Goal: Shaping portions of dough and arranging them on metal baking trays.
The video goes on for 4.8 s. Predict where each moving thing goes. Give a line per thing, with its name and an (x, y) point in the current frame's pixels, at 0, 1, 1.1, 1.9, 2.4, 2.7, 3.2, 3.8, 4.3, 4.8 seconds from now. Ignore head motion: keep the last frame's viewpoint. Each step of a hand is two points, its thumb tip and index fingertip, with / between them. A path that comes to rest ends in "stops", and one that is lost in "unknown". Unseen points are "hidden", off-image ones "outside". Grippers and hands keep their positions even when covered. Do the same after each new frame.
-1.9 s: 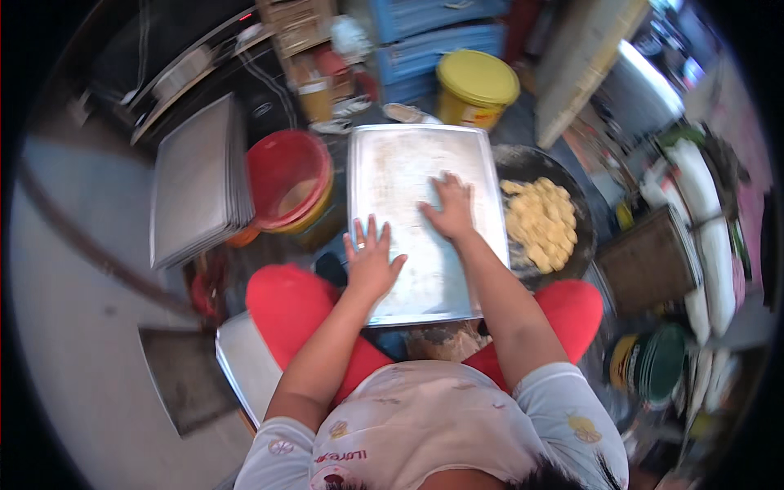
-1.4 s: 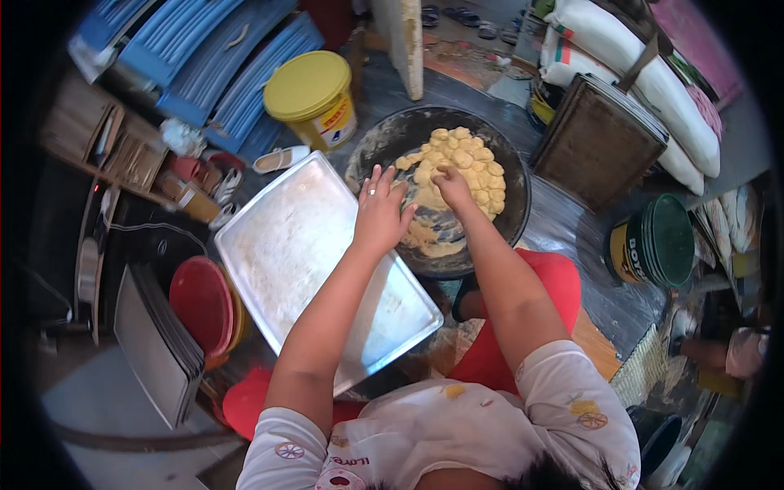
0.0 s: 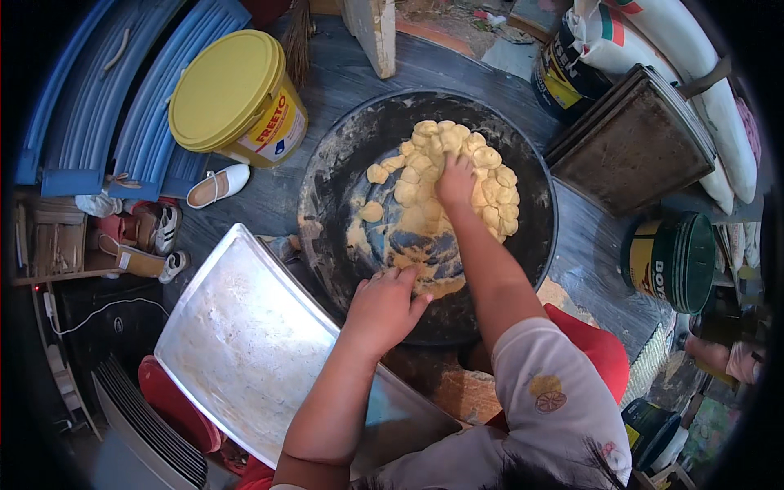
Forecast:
left hand: (429, 297)/(412, 270) (438, 295)/(424, 267) (426, 295)/(411, 269) (428, 292)/(414, 265) (441, 286)/(426, 266) (449, 277)/(438, 260) (452, 268)/(451, 257) (450, 271)/(449, 257) (449, 268)/(449, 257) (440, 287)/(441, 269)
right hand: (444, 177)/(450, 155) (484, 162)/(505, 155) (472, 172)/(502, 164) (477, 195)/(492, 204) (477, 214)/(503, 201) (474, 233)/(495, 219) (449, 237)/(458, 226) (449, 243)/(458, 230) (455, 243)/(464, 230) (478, 185)/(490, 154)

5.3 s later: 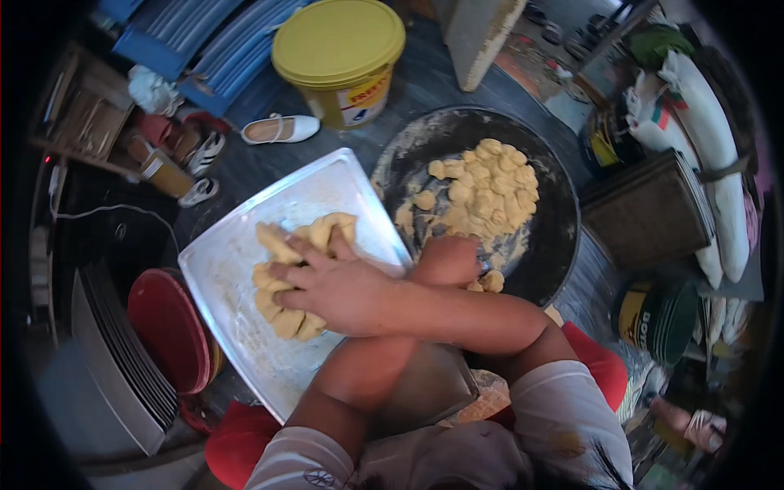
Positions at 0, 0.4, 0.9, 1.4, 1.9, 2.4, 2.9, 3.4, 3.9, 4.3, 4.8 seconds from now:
left hand: (482, 265)/(475, 247) (479, 250)/(466, 240) (471, 228)/(461, 212) (471, 224)/(462, 212) (474, 227)/(464, 215) (471, 244)/(462, 215) (306, 357)/(289, 329) (291, 338)/(271, 307) (293, 329)/(276, 296) (246, 269)/(233, 254) (239, 258)/(232, 254)
right hand: (330, 310)/(288, 295) (485, 209)/(497, 187) (468, 264)/(481, 239) (464, 271)/(471, 253) (473, 271)/(484, 255) (486, 259)/(497, 239) (363, 377)/(338, 351) (321, 210)/(336, 157) (308, 319)/(296, 286) (271, 242)/(266, 219) (266, 299)/(262, 273)

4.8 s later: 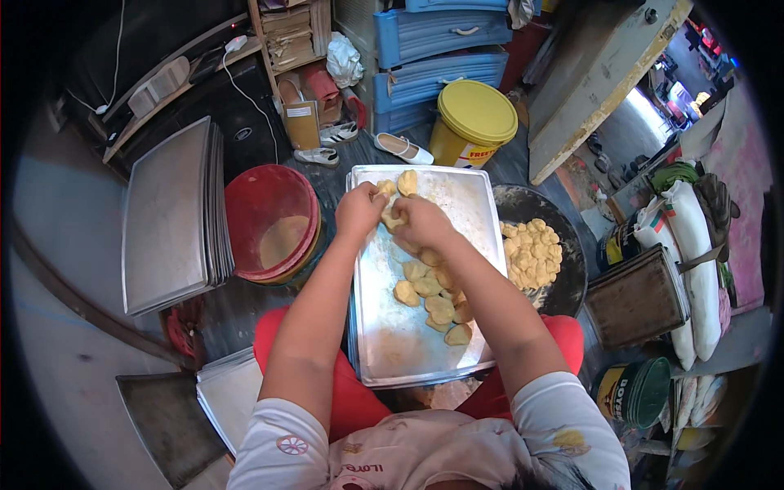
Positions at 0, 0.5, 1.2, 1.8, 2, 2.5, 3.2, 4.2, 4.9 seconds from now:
dough piece: (392, 216) (434, 187) stops
dough piece: hidden (406, 235) (396, 230) (388, 226) (388, 223) hidden hidden (386, 224) (386, 224)
dough piece: hidden hidden hidden (422, 241) (419, 245) (442, 230) stops
left hand: (385, 196)/(373, 194) (381, 191)/(370, 189) (415, 237)/(416, 220) (382, 240)/(385, 214) (383, 237)/(390, 210) (409, 238)/(416, 228) (413, 241)/(416, 229) (395, 267)/(384, 249) (395, 270)/(390, 250)
right hand: (395, 228)/(399, 212) (438, 224)/(439, 206) (456, 202)/(464, 183) (417, 229)/(420, 213) (415, 238)/(423, 206) (447, 220)/(447, 211) (438, 261)/(436, 236) (461, 230)/(460, 216) (451, 213)/(454, 189)

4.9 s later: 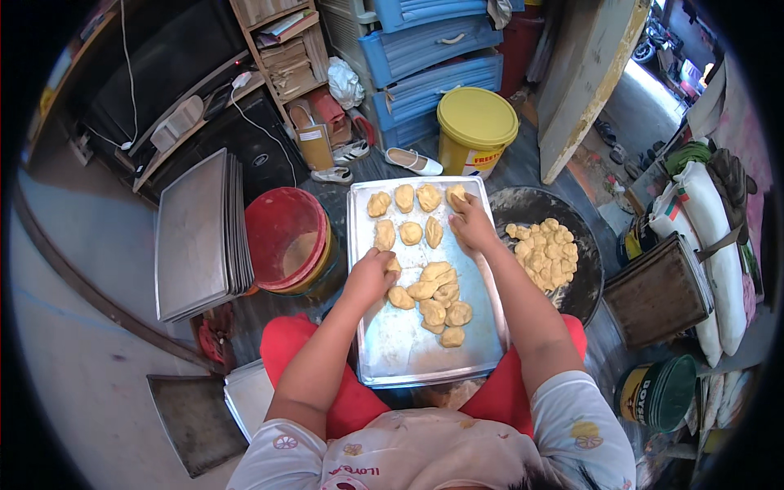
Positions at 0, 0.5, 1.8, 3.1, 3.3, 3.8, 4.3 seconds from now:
left hand: (397, 275)/(392, 257) (397, 272)/(394, 255) (411, 277)/(419, 261) (392, 311)/(394, 300) (396, 309)/(397, 295) (425, 309)/(425, 292) (440, 311)/(444, 294)
right hand: (452, 218)/(454, 195) (456, 230)/(465, 218) (439, 262)/(447, 256) (429, 286)/(438, 266) (412, 313)/(421, 290) (438, 302)/(447, 281) (469, 290)/(473, 284)

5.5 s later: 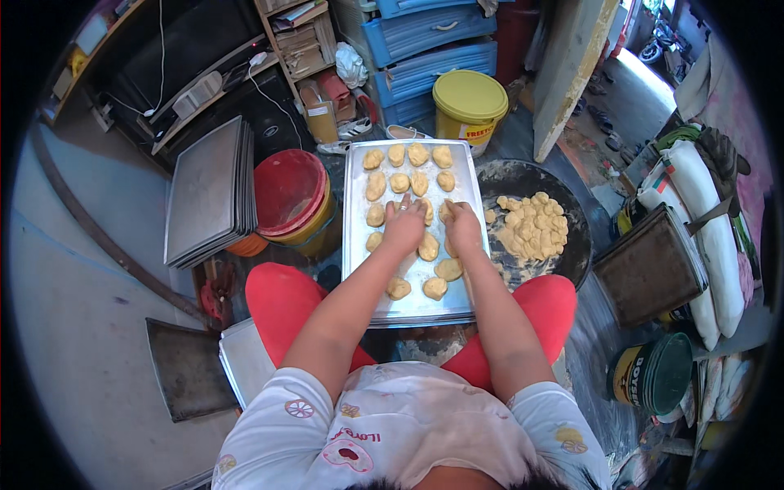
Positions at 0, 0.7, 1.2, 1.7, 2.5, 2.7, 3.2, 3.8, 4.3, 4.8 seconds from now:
dough piece: (397, 288) (397, 288) (397, 288) (393, 286) (385, 281) (383, 280) (376, 275) (375, 282) stops
dough piece: (435, 288) (435, 288) (435, 288) (435, 288) (410, 281) (410, 284) (406, 281) (394, 280) hidden hidden
dough piece: (448, 268) (448, 268) (448, 268) (448, 268) (436, 280) (435, 281) (433, 285) hidden hidden (433, 279)
left hand: (419, 223)/(422, 205) (437, 200)/(429, 180) (411, 253)/(411, 239) (410, 287)/(410, 271) (403, 290)/(402, 281) (386, 287)/(385, 274) (406, 298)/(410, 281) (481, 252)/(484, 232) (452, 286)/(461, 264) (421, 287)/(429, 268)
right hand: (447, 220)/(446, 203) (448, 221)/(450, 204) (431, 262)/(428, 234) (451, 275)/(460, 256) (433, 288)/(440, 277) (415, 296)/(417, 278) (427, 294)/(430, 276) (493, 224)/(498, 219) (487, 239)/(492, 225) (497, 251)/(506, 246)

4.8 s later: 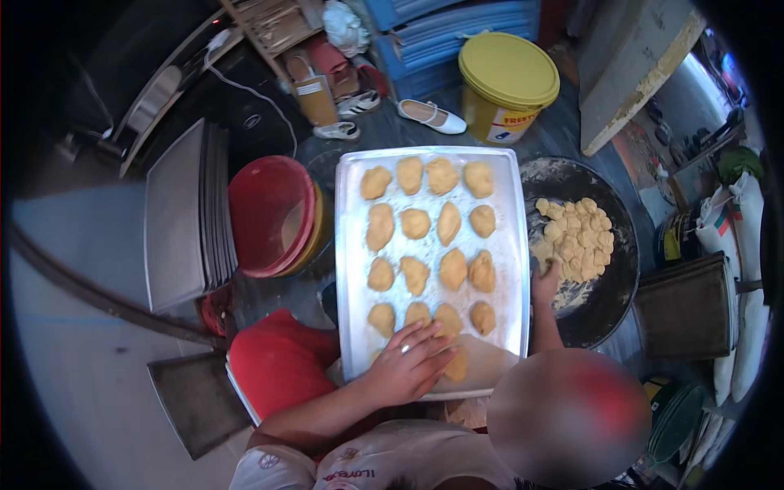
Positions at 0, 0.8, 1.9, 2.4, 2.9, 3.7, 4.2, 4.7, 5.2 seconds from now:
stack of metal baking trays: (432, 269) (432, 269) (432, 269) (447, 265) (452, 259) (453, 258) (453, 255) (448, 254) (439, 272)
dough piece: (375, 183) (375, 183) (375, 183) (392, 171) (397, 166) (398, 166) (400, 162) (389, 167) (380, 173)
dough piece: (409, 175) (409, 175) (409, 175) (423, 168) (427, 162) (427, 163) (431, 159) (421, 162) (413, 168)
dough piece: (442, 175) (442, 175) (442, 175) (453, 170) (456, 163) (456, 164) (461, 161) (452, 163) (445, 169)
dough piece: (478, 179) (478, 179) (478, 179) (490, 174) (493, 169) (494, 171) (497, 165) (488, 165) (480, 173)
dough piece: (380, 227) (380, 227) (380, 227) (402, 211) (411, 207) (410, 206) (412, 204) (399, 206) (387, 214)
dough piece: (415, 223) (415, 223) (415, 223) (437, 208) (444, 202) (444, 204) (446, 200) (434, 203) (420, 211)
dough piece: (448, 222) (448, 222) (448, 222) (462, 215) (467, 209) (466, 209) (471, 205) (459, 207) (451, 215)
dough piece: (483, 220) (483, 220) (483, 220) (495, 213) (500, 208) (500, 208) (504, 203) (492, 206) (484, 215)
dough piece: (381, 274) (381, 274) (381, 274) (411, 254) (422, 246) (423, 247) (423, 245) (405, 248) (389, 258)
dough piece: (414, 274) (414, 274) (414, 274) (441, 255) (450, 249) (451, 249) (452, 247) (436, 250) (422, 259)
dough piece: (453, 269) (453, 269) (453, 269) (475, 253) (483, 247) (485, 249) (486, 245) (471, 246) (458, 257)
dough piece: (483, 271) (483, 271) (483, 271) (500, 261) (507, 254) (507, 256) (509, 253) (498, 252) (485, 262)
dough piece: (382, 320) (382, 320) (382, 319) (422, 290) (441, 283) (443, 282) (439, 282) (414, 287) (391, 301)
dough piece: (418, 316) (418, 316) (418, 316) (450, 296) (463, 291) (464, 292) (463, 288) (446, 291) (426, 302)
dough piece: (448, 320) (448, 320) (448, 320) (479, 299) (490, 295) (491, 295) (490, 291) (474, 294) (456, 304)
dough piece: (483, 317) (483, 317) (482, 314) (504, 305) (507, 301) (507, 304) (510, 297) (501, 296) (488, 304)
dough piece: (382, 363) (382, 363) (382, 363) (414, 341) (427, 338) (430, 339) (428, 336) (409, 337) (389, 347)
dough piece: hidden (418, 361) (424, 356) (454, 339) (469, 337) (470, 336) (468, 335) (448, 335) (427, 347)
dough piece: (454, 364) (454, 364) (454, 364) (481, 343) (492, 340) (494, 340) (492, 337) (478, 336) (461, 348)
dough piece: (543, 251) (495, 334) hidden (511, 341) (516, 339) (517, 340) (519, 336) (508, 331) (494, 341)
left hand: (439, 371)/(451, 352) (406, 370)/(408, 351) (388, 320)/(390, 306) (359, 287)/(357, 273) (378, 295)/(378, 278) (381, 294)/(380, 292) (374, 291)/(371, 272) (376, 297)/(377, 292) (360, 300)/(361, 276)
right hand: (532, 268)/(542, 261) (498, 339)/(506, 322) (482, 339)/(476, 315) (529, 270)/(554, 246) (529, 265)/(550, 245) (533, 264)/(552, 242) (555, 240)/(553, 232) (535, 229)/(533, 219) (517, 241)/(524, 226)

